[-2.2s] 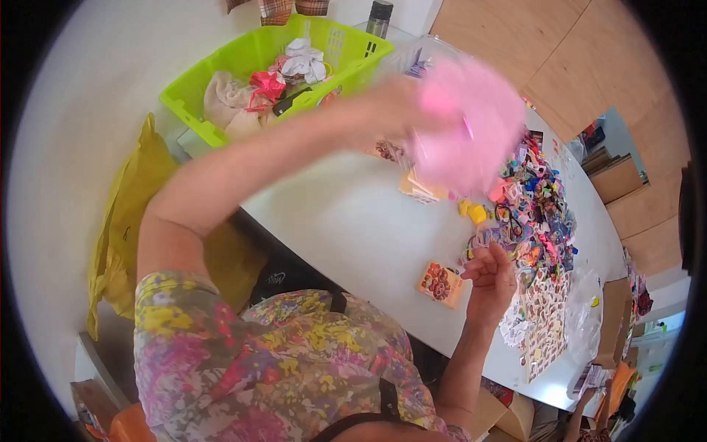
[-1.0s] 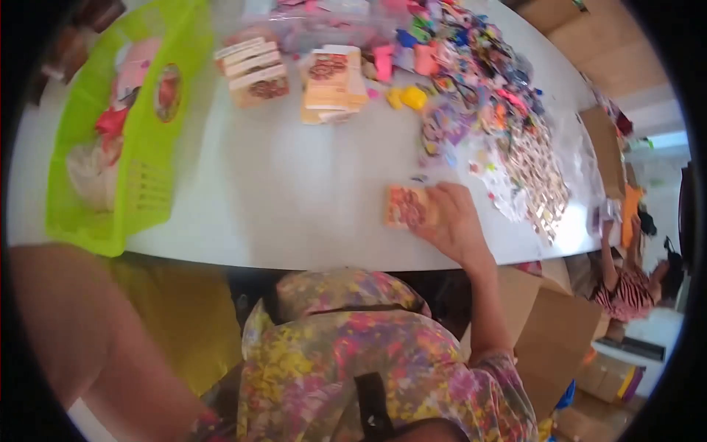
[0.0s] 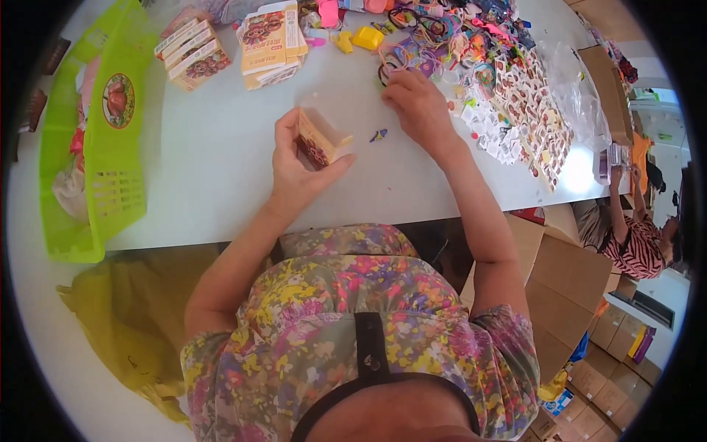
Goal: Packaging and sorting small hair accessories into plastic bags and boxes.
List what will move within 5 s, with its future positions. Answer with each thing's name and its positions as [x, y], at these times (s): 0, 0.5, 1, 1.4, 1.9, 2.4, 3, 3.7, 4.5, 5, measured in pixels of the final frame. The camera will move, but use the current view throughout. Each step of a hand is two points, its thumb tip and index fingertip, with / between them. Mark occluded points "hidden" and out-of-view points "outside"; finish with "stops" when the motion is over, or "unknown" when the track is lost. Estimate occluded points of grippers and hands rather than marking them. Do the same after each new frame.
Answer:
small orange printed box: [320, 140] [322, 143] [317, 134] [343, 114] [360, 111] [358, 109] [358, 108] [357, 107] [358, 110] [376, 141]
left hand: [352, 161]/[310, 110] [357, 169]/[308, 113] [352, 156]/[309, 107] [371, 140]/[338, 94] [380, 146]/[358, 97] [379, 143]/[354, 95] [380, 140]/[355, 94] [379, 140]/[353, 92] [377, 143]/[354, 97] [381, 172]/[380, 118]
right hand: [390, 99]/[387, 92] [308, 51]/[324, 44] [338, 34]/[343, 23] outside outside outside outside outside outside outside

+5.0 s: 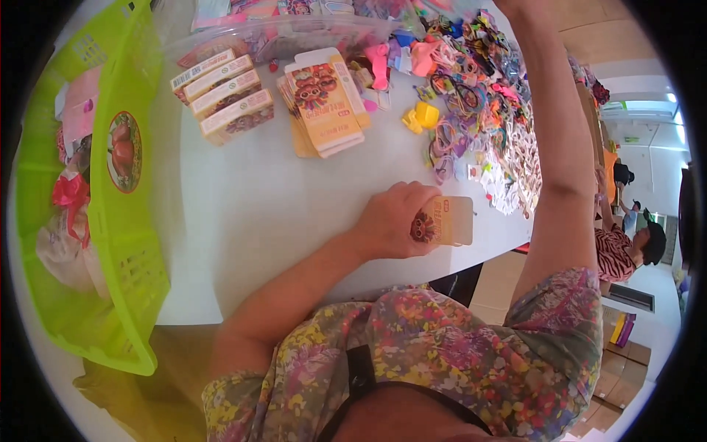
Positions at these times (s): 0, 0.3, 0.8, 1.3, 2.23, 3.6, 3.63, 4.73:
small orange printed box: [440, 221] [438, 249] [421, 217] [397, 238] [361, 207] [361, 211] [361, 210] [388, 211]
bunch of pastel accessory packets: [395, 35] [460, 124] [470, 109] [397, 103] [425, 129] stops
left hand: [431, 241]/[436, 194] [424, 271]/[442, 225] [421, 258]/[434, 205] [402, 277]/[404, 225] [384, 229]/[360, 182] [378, 232]/[361, 184] [380, 232]/[362, 186] [408, 233]/[385, 186]
right hand: outside [467, 138]/[462, 120] [475, 114]/[470, 107] [378, 144]/[376, 138] [565, 227]/[558, 188] [449, 205]/[448, 196] [455, 201]/[455, 192] [425, 152]/[431, 130]

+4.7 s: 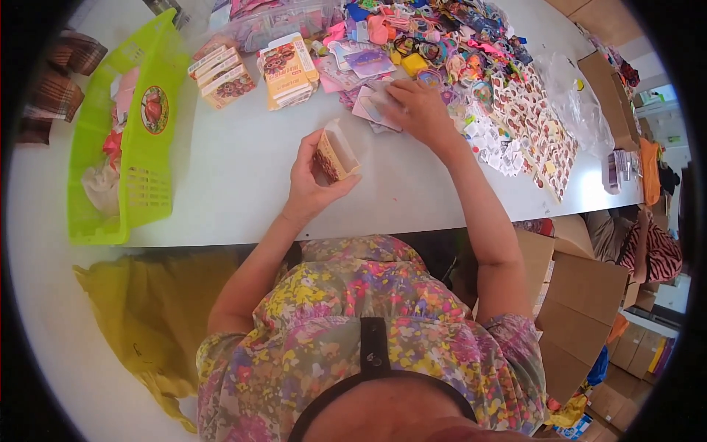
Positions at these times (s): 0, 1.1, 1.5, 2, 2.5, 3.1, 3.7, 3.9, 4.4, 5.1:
small orange printed box: [335, 155] [369, 141] [365, 152] [358, 151] [376, 173] [386, 166] [383, 162] [384, 162] [388, 163] [390, 162]
small clear accessory packet: [381, 102] [386, 128] [428, 101] [378, 135] [385, 165] hidden hidden hidden hidden hidden
small white label: hidden hidden hidden hidden [480, 132] [500, 127] [404, 146] hidden hidden hidden
left hand: [357, 179]/[332, 132] [375, 179]/[374, 121] [381, 175]/[370, 126] [374, 165]/[347, 129] [387, 191]/[371, 144] [396, 185]/[384, 138] [398, 178]/[380, 138] [401, 177]/[378, 137] [405, 178]/[381, 137] [407, 177]/[383, 136]
right hand: [389, 109]/[391, 87] [401, 131]/[394, 118] [440, 118]/[436, 102] [403, 147]/[402, 136] [475, 136]/[480, 129] [501, 127]/[497, 124] [419, 160]/[410, 147] [441, 115]/[442, 101] [460, 107]/[460, 106] [438, 90]/[441, 89]

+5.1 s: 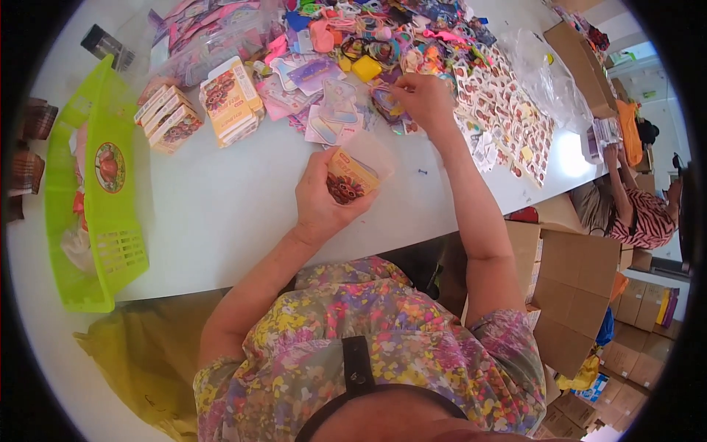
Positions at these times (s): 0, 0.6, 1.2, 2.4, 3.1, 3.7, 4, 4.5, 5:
yellow hair clip: [366, 69] [364, 63] [362, 137] [351, 166] hidden hidden hidden hidden hidden
purple hair tie: hidden hidden hidden [365, 124] [366, 157] [385, 173] [383, 167] [349, 148] hidden
right hand: [394, 89]/[398, 87] [374, 70]/[379, 68] [388, 141]/[381, 132] [364, 116]/[357, 119] [372, 162]/[362, 142] [395, 161]/[404, 153] [391, 171]/[396, 163] [367, 163]/[360, 152] [375, 154]/[370, 146]

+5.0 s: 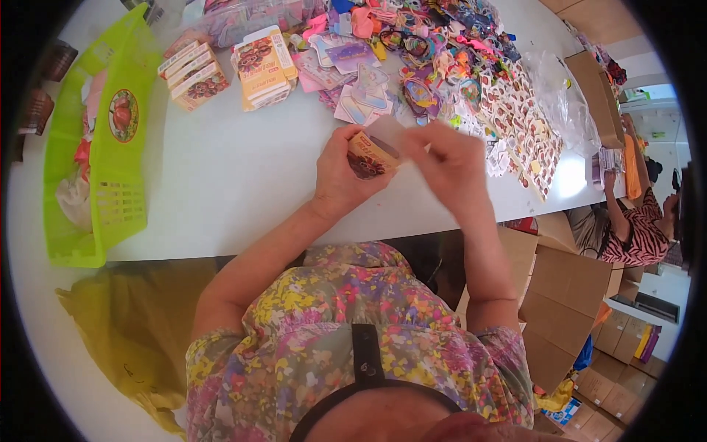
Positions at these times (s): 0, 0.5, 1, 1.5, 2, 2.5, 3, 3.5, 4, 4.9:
small orange printed box: [371, 155] [342, 155] [334, 157] [360, 161] stops
yellow hair clip: hidden [341, 152] [333, 152] [362, 159] stops
pastel hair clip card packet: [365, 97] [361, 98] [360, 123] hidden hidden hidden hidden hidden hidden hidden
small cartoon sticker: hidden hidden hidden hidden [523, 166] [531, 148] [511, 154] [509, 149] [514, 154] [532, 130]
left hand: [390, 171]/[363, 131] [366, 170]/[332, 132] [364, 171]/[327, 132] [382, 180]/[364, 137] stops
right hand: [408, 141]/[403, 134] [368, 80]/[376, 50] [363, 128]/[362, 88] [527, 161]/[534, 158] [520, 162]/[526, 161] [529, 164]/[530, 163] [518, 159]/[520, 149] [518, 149]/[516, 145] [511, 151]/[508, 153] [531, 132]/[530, 122]

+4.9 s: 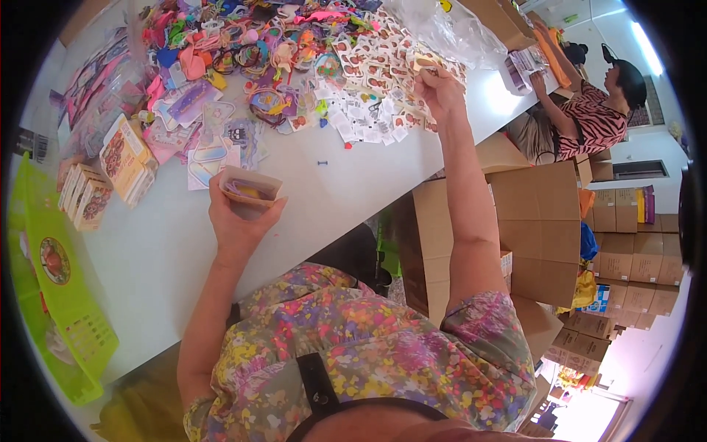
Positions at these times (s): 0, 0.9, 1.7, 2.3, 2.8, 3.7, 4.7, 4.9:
small orange printed box: [250, 192] [251, 188] [264, 187] [260, 188] [267, 181] [265, 181] [263, 187] [264, 229]
small cartoon sticker: [425, 66] [404, 120] [377, 106] [365, 111] [323, 153] [250, 171] hidden hidden
left hand: [281, 202]/[235, 171] [281, 199]/[237, 168] [288, 197]/[244, 165] [287, 200]/[243, 166] [288, 192]/[242, 162] [287, 186]/[245, 165] [271, 197]/[242, 169] [263, 243]/[233, 210]
right hand: [425, 69]/[420, 60] [402, 127]/[402, 114] [382, 114]/[379, 108] [376, 116]/[366, 109] [320, 164]/[311, 148] [271, 163]/[260, 164] [273, 167]/[286, 123] [271, 222]/[257, 193]

